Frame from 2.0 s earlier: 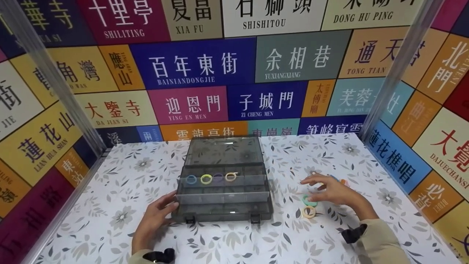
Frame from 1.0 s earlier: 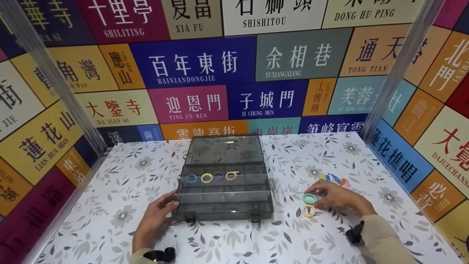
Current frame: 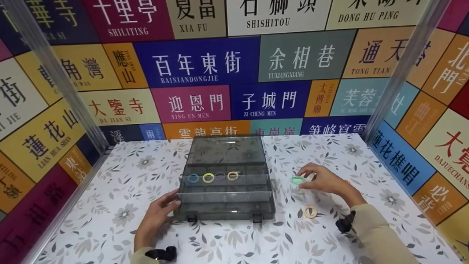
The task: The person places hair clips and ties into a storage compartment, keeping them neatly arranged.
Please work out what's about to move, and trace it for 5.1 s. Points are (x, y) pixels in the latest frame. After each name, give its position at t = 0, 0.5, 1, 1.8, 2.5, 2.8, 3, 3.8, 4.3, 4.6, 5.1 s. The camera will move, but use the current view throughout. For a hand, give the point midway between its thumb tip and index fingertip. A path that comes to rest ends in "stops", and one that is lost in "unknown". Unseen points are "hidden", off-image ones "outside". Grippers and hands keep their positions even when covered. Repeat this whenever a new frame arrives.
green hair tie: (298, 180) (279, 166) (262, 162) (247, 162) (244, 168) (243, 170) (244, 169) (249, 178) stops
right hand: (302, 179) (282, 165) (267, 160) (252, 161) (250, 166) (249, 168) (248, 166) (267, 170) (291, 183) (306, 193) (316, 205)

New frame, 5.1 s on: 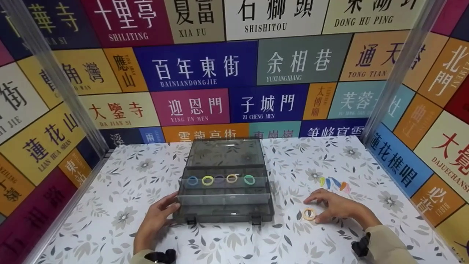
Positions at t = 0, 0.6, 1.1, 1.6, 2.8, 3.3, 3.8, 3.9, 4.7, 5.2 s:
peach hair tie: (309, 214) (307, 212) (294, 194) (269, 172) (258, 173) (254, 175) (257, 177) stops
right hand: (315, 207) (312, 210) (299, 192) (275, 170) (262, 171) (260, 171) (261, 171) (261, 170) (277, 159) (305, 156)

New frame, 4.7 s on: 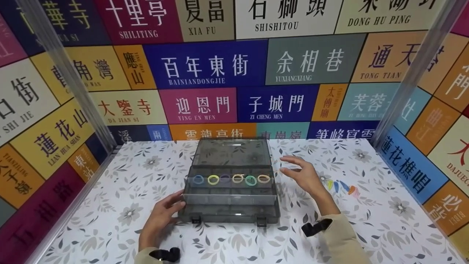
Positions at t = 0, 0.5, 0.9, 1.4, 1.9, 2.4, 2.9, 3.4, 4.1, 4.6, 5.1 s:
right hand: (285, 160) (313, 158) (335, 162) (355, 175) (361, 186) stops

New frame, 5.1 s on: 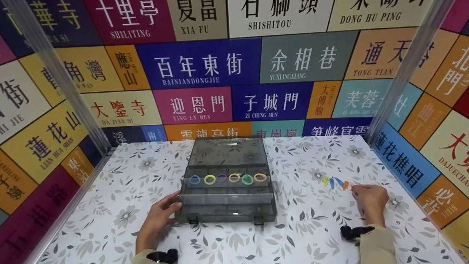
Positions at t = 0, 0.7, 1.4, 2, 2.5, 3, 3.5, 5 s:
pink hair clip: (351, 186) (343, 168) (308, 167) (275, 170) (237, 168) (205, 178) (193, 182) (194, 194)
right hand: (357, 185) (349, 163) (313, 162) (280, 167) (243, 166) (212, 176) (199, 180) (195, 183)

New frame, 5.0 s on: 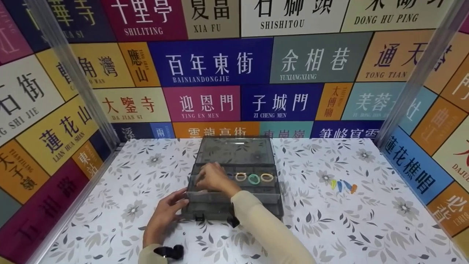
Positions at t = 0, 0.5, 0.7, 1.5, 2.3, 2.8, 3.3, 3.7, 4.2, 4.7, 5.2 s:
orange hair clip: (353, 188) (353, 188) (353, 188) (353, 188) (353, 188) (354, 188) (355, 188) (357, 187) (356, 186) (356, 184) (349, 166)
right hand: (202, 181) (218, 175) (231, 172) (305, 153) (359, 165) (360, 182) (359, 185) (363, 186) (361, 186) (362, 185) (357, 163)

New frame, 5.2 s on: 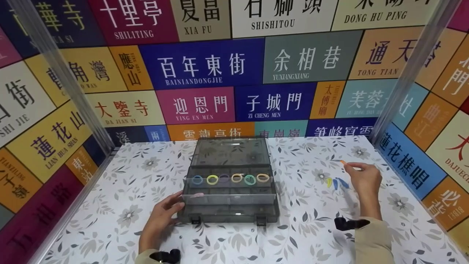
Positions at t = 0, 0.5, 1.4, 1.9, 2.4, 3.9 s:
orange hair clip: (343, 164) (323, 154) (280, 164) (261, 172) (239, 177) (206, 188)
right hand: (351, 161) (331, 152) (287, 162) (268, 170) (245, 175) (212, 185)

